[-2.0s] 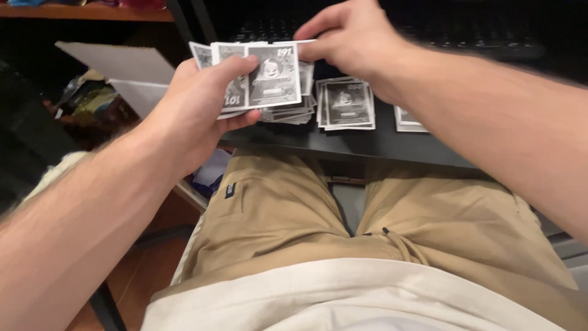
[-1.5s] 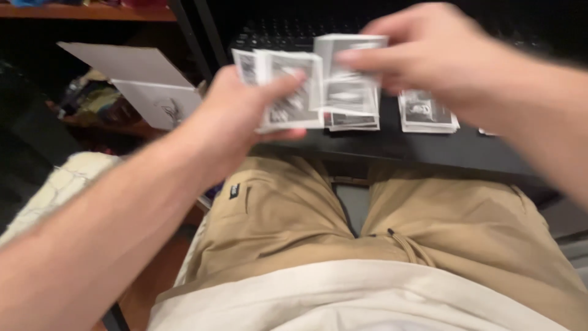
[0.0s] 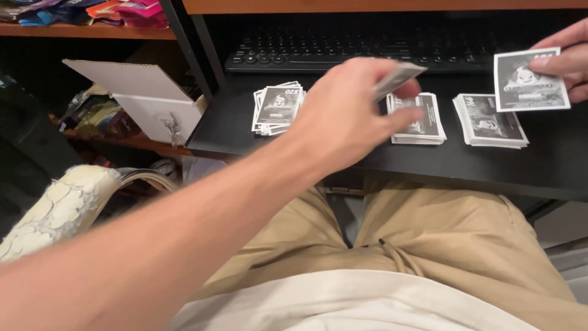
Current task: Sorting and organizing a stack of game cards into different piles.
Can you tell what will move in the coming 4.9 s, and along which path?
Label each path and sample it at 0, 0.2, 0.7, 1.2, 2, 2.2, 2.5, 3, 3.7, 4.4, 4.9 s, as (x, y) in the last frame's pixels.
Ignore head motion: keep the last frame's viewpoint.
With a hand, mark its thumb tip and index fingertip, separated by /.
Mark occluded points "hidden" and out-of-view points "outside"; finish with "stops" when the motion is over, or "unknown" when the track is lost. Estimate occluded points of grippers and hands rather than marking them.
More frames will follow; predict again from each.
fanned bunch of game cards: (397, 81) (406, 112) (420, 87) (382, 38) (404, 74) (396, 53) (362, 51) (284, 135) (282, 146) (289, 186) (302, 171)
game card 191: (531, 80) (527, 73) (491, 57) (490, 57) (530, 70) (493, 96) (486, 108) hidden hidden hidden hidden
left hand: (414, 120)/(408, 99) (407, 141)/(398, 116) (403, 95)/(413, 79) (422, 35)/(417, 59) (406, 109)/(390, 78) (412, 86)/(393, 78) (386, 58)/(390, 68) (320, 124)/(329, 132) (318, 131)/(329, 137) (315, 148)/(321, 169) (302, 93)/(358, 115)
right hand: (543, 64)/(526, 60) (537, 57)/(536, 46) (510, 53)/(484, 49) (501, 49)/(490, 36) (535, 63)/(532, 45) (500, 88)/(499, 67) (487, 132)/(455, 91) (485, 149)/(464, 121) (422, 137)/(410, 114) (340, 147)/(331, 100) (329, 194)/(332, 99)

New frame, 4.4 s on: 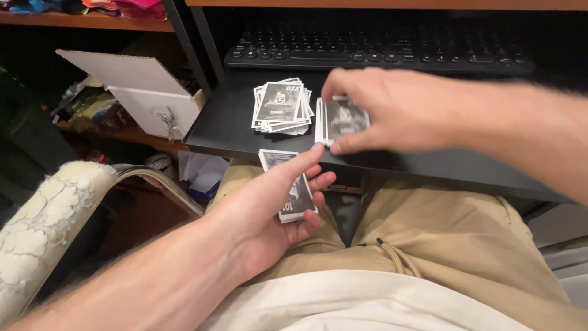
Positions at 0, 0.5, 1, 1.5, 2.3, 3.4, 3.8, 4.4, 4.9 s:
fanned bunch of game cards: (290, 186) (304, 171) (257, 115) (257, 91) (252, 90) (297, 105) (299, 117) (304, 113) (306, 113)
pile of cards topped by 050: (342, 121) (349, 130) (343, 95) (370, 122) stops
game card 101: hidden hidden hidden hidden hidden (330, 103) (437, 61) (434, 88) (432, 115)
game card 158: hidden hidden hidden hidden hidden hidden hidden (339, 111) (526, 67)
left hand: (317, 148)/(322, 169) (307, 93)/(362, 116) (319, 132)/(303, 145) (288, 142)/(249, 118) (275, 131)/(255, 118) (330, 90)/(336, 101) (320, 111)/(328, 120) (324, 106)/(328, 111) (329, 107)/(332, 112)
right hand: (342, 148)/(334, 100) (331, 195)/(336, 99) (335, 127)/(345, 78) (326, 93)/(300, 77) (318, 95)/(320, 86) (320, 122)/(331, 123) (457, 66)/(452, 56) (367, 95)/(367, 108) (538, 61)/(534, 48)

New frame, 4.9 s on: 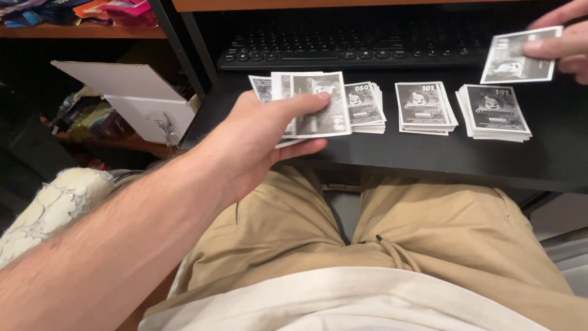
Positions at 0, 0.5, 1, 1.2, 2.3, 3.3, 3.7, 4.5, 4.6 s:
fanned bunch of game cards: (299, 106) (315, 97) (307, 107) (318, 112) (316, 111) (252, 98) (232, 105) (285, 118) (291, 120)
game card 169: (320, 104) (355, 93) (511, 57) (520, 72) hidden hidden hidden hidden hidden
game card 128: hidden hidden (328, 107) (342, 111) (404, 70) hidden hidden hidden hidden
black-and-white game card: hidden hidden hidden hidden (334, 112) (354, 80) hidden hidden hidden
black-and-white game card: hidden hidden hidden hidden hidden hidden hidden (505, 76) (500, 91)
left hand: (321, 98)/(325, 104) (331, 89)/(336, 92) (318, 94)/(325, 100) (307, 97)/(327, 107) (331, 99)/(336, 98) (268, 87)/(274, 92) (240, 94)/(253, 88) (289, 110)/(301, 109) (289, 112)/(303, 111)
right hand: (533, 49)/(529, 36) (428, 72)/(427, 70) (528, 57)/(517, 42) (525, 62)/(515, 48) (400, 104)/(383, 93) (363, 62)/(365, 63) (280, 89)/(288, 73) (504, 62)/(504, 50) (502, 74)/(498, 67)

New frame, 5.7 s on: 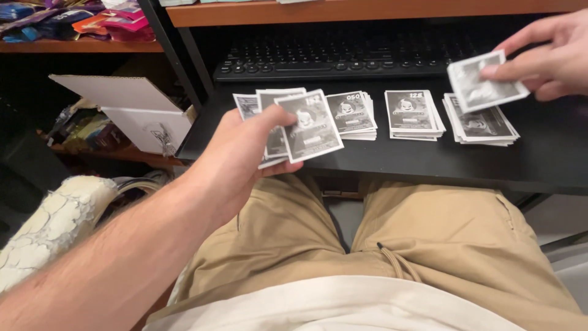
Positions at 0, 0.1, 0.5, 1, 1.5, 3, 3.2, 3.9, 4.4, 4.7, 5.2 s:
fanned bunch of game cards: (287, 127) (290, 130) (291, 121) (297, 125) (228, 93) hidden hidden hidden hidden hidden hidden
pile of cards topped by 022, then 015: (282, 93) (282, 93) (282, 93) (282, 93) (282, 93) (282, 93) (282, 93) (285, 155) (281, 146) (322, 89) (337, 89)
black-and-white game card: (487, 82) (482, 108) hidden hidden hidden hidden hidden hidden hidden hidden hidden
game card 152: (309, 125) (318, 128) (348, 125) (489, 120) hidden hidden hidden hidden hidden hidden hidden
game card 130: hidden hidden hidden hidden hidden (416, 93) (434, 92) (420, 105) hidden hidden hidden
left hand: (284, 119)/(298, 119) (295, 122)/(306, 125) (315, 120)/(325, 114) (314, 119)/(321, 122) (248, 93)/(249, 94) (357, 122)/(363, 120) (322, 115)/(323, 97) (277, 192)/(310, 130) (284, 180)/(295, 133) (339, 129)/(341, 57) (349, 133)/(324, 89)
right hand: (496, 75)/(498, 57) (483, 105)/(488, 86) (353, 111)/(372, 128) (473, 80)/(483, 78) (452, 84)/(454, 87) (422, 81)/(420, 78) (440, 82)/(439, 74) (458, 45)/(454, 40) (395, 76)/(385, 81) (337, 43)/(296, 83) (343, 55)/(314, 87)

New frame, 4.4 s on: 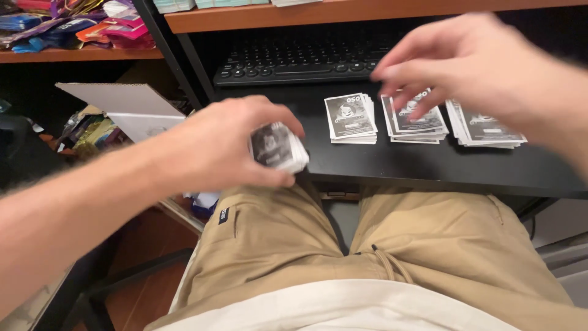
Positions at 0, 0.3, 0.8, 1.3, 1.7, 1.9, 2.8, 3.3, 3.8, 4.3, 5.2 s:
pile of cards topped by 022, then 015: (277, 149) (314, 93) (330, 92) (263, 125) (269, 122) stops
pile of cards topped by 050: (351, 118) (351, 118) (351, 118) (351, 118) (343, 136) (327, 166) (312, 149) (329, 115) (329, 115) (320, 126) (320, 126)
pile of cards topped by 117, then 130: (415, 118) (415, 118) (415, 118) (415, 118) (415, 118) (415, 118) (415, 118) (415, 118) (415, 118) (415, 118) (392, 162)
left hand: (281, 183)/(292, 135) (334, 132)/(335, 60) (344, 136)/(318, 92) (255, 155)/(265, 122) (327, 146)/(318, 194) (328, 168)/(342, 194) (299, 110)/(350, 146) (320, 135)/(348, 164) (318, 139)/(345, 162) (329, 143)/(359, 167) (366, 131)/(422, 165)
right hand: (391, 77)/(382, 83) (330, 45)/(292, 86) (337, 58)/(309, 90) (353, 144)/(324, 87) (352, 158)/(327, 123) (342, 195)/(313, 151) (312, 172)/(301, 127) (336, 140)/(337, 119) (334, 137)/(331, 112) (337, 125)/(337, 105) (410, 205)/(367, 128)

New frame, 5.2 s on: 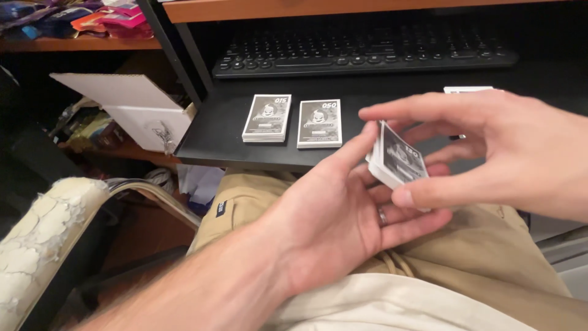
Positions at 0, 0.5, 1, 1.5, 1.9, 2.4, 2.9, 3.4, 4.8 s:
pile of cards topped by 117, then 130: (399, 158) (394, 145) (381, 120) (391, 116) (391, 116) (391, 116) (391, 116) (391, 116) hidden
pile of cards topped by 191, then 152: (467, 90) (467, 90) (467, 90) (475, 153) (466, 182) (468, 158) (467, 105) (466, 115) (466, 115)
left hand: (370, 126)/(427, 162) (369, 105)/(419, 139) (374, 133)/(393, 178) (394, 153)/(412, 190) (438, 134)/(465, 193) (431, 108)/(492, 142) (493, 97)/(477, 140) (353, 96)/(367, 86) (383, 201)/(370, 106)
right hand: (413, 202)/(371, 123) (389, 172)/(383, 97) (505, 118)/(480, 79) (460, 194)/(443, 143) (451, 215)/(433, 151) (459, 183)/(449, 130) (464, 137)/(466, 102) (456, 121)/(467, 74) (366, 102)/(327, 119)

